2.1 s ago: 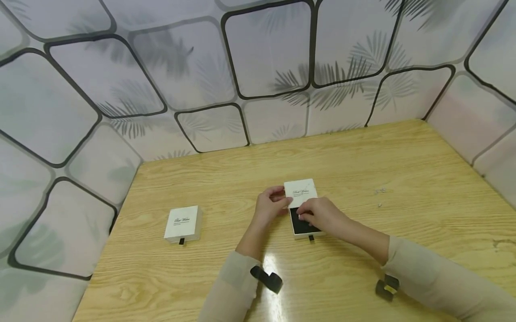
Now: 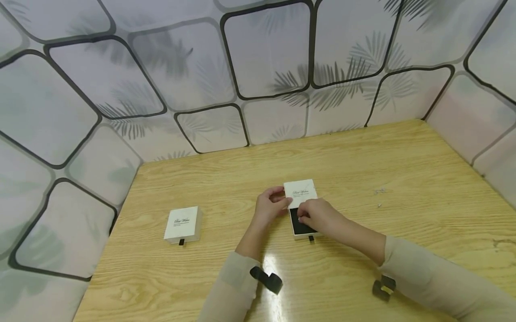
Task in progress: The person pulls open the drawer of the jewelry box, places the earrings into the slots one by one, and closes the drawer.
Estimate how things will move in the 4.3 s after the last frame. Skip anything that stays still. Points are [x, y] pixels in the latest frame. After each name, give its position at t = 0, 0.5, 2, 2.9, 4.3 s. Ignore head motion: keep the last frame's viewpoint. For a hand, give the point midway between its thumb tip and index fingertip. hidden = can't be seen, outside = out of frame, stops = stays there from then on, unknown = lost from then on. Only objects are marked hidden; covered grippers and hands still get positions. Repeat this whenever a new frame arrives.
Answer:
right hand: [299, 219] [299, 219] [326, 208] [347, 206] [380, 201]

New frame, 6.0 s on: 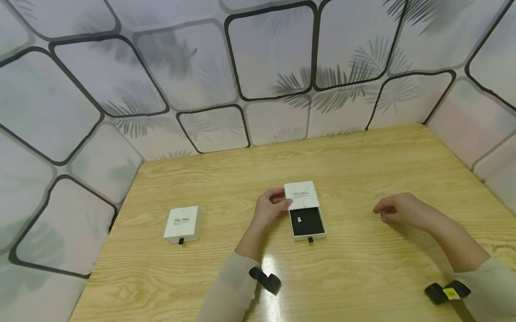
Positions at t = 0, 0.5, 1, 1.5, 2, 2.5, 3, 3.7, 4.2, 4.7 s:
small silver stud earring: hidden hidden hidden hidden hidden hidden hidden [384, 214] [380, 212] [372, 213]

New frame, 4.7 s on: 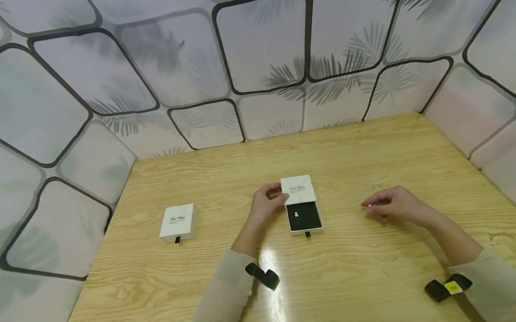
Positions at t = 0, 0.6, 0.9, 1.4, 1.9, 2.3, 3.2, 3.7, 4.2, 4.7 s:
small silver stud earring: [369, 206] [363, 209] [362, 209] [356, 212] [353, 214] [350, 213] [336, 213] [326, 211] [319, 210] [311, 210]
right hand: [365, 207] [363, 211] [361, 211] [356, 214] [353, 216] [349, 215] [335, 213] [326, 213] [318, 212] [310, 210]

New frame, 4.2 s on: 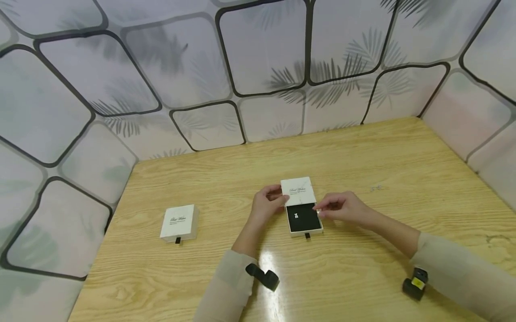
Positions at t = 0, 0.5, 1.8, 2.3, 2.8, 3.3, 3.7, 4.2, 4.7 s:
small silver stud earring: [318, 211] [311, 211] [308, 211] stops
right hand: [317, 212] [309, 211] [306, 213] stops

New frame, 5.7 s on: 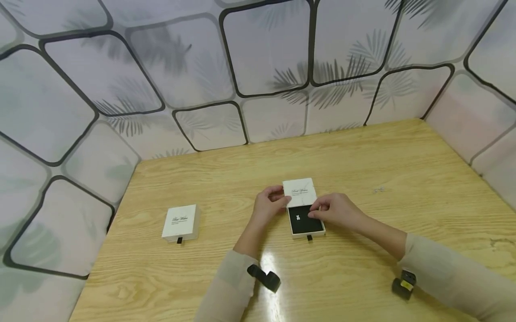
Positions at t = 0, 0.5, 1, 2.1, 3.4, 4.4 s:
right hand: [310, 215] [316, 210] [324, 218] [327, 239] [310, 238] [307, 237]

